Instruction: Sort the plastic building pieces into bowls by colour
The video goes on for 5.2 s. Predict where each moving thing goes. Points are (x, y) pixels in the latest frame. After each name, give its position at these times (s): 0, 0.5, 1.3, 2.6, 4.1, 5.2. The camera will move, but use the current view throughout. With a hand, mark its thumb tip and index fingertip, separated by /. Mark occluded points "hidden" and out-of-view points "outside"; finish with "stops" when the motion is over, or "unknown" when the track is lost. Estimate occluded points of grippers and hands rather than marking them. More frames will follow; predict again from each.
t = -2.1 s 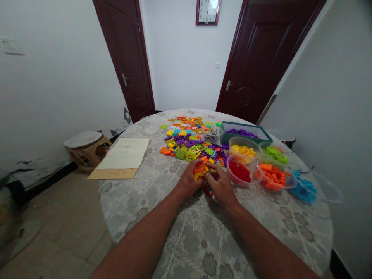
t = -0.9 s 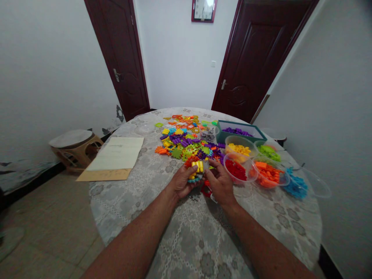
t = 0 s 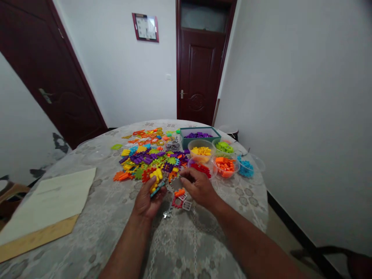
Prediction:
handful of mixed plastic pieces: (155, 182) (160, 183) (158, 184) (161, 184) (162, 184) (165, 184)
grey square plastic piece: (176, 183) (220, 153) (179, 146) hidden hidden hidden
orange-red lattice piece: hidden (153, 177) (152, 177) (204, 156) (226, 163) (199, 169)
left hand: (158, 177)/(156, 176) (164, 180)/(161, 177) (162, 179)/(161, 177) (160, 177)/(161, 174) (162, 182)/(160, 175) (165, 181)/(164, 174)
right hand: (182, 180)/(178, 176) (225, 152)/(224, 151) (183, 143)/(183, 143) (207, 154)/(207, 152) (232, 156)/(229, 153) (202, 161)/(200, 162)

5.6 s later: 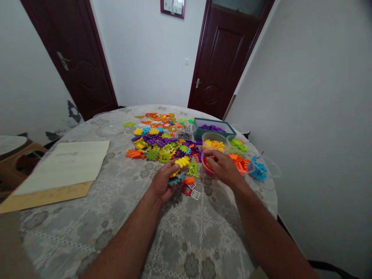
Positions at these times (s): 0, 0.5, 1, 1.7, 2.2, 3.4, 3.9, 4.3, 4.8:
handful of mixed plastic pieces: (179, 170) (181, 173) (176, 175) (177, 178) (177, 180) (175, 178) (174, 178) (175, 178) (173, 180)
yellow plastic block: (183, 161) (187, 161) (218, 137) hidden hidden hidden hidden hidden hidden
grey square plastic piece: hidden hidden (181, 172) (186, 167) (189, 163) hidden hidden hidden hidden
yellow plastic block: hidden hidden (173, 172) (175, 175) (176, 176) (172, 174) (193, 150) (214, 146) hidden
left hand: (181, 167)/(180, 161) (184, 167)/(185, 163) (177, 166)/(179, 162) (180, 169)/(182, 162) (181, 171)/(183, 165) (170, 161)/(179, 164) (170, 162)/(178, 164) (167, 161)/(176, 164) (164, 158)/(176, 162)
right hand: (208, 158)/(202, 155) (192, 165)/(188, 162) (224, 137)/(223, 133) (184, 170)/(182, 168) (195, 158)/(192, 158) (178, 174)/(167, 174) (198, 151)/(194, 150) (211, 146)/(209, 142) (177, 185)/(171, 179)

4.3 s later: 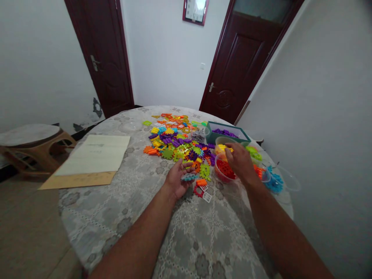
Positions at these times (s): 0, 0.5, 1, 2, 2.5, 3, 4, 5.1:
light blue lattice piece: (189, 178) (191, 177) (193, 176) (188, 170) (223, 162) (279, 165) hidden hidden
white window grid piece: (207, 197) (207, 197) (207, 197) (207, 197) (207, 197) (207, 197) (207, 195) (191, 176)
left hand: (182, 160)/(191, 163) (181, 157)/(191, 162) (181, 155)/(190, 161) (173, 152)/(184, 157) (179, 153)/(187, 156) (180, 154)/(186, 157) (194, 175)/(190, 165) (187, 181)/(186, 170)
right hand: (227, 149)/(225, 146) (192, 184)/(187, 177) (203, 172)/(199, 172) (194, 167)/(193, 164) (230, 165)/(228, 161) (286, 168)/(286, 163) (211, 189)/(207, 184) (205, 188)/(198, 181)

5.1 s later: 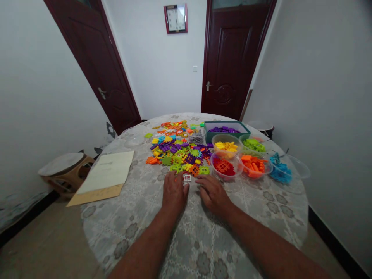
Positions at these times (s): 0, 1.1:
right hand: (202, 188)/(194, 182) (186, 173)/(185, 168)

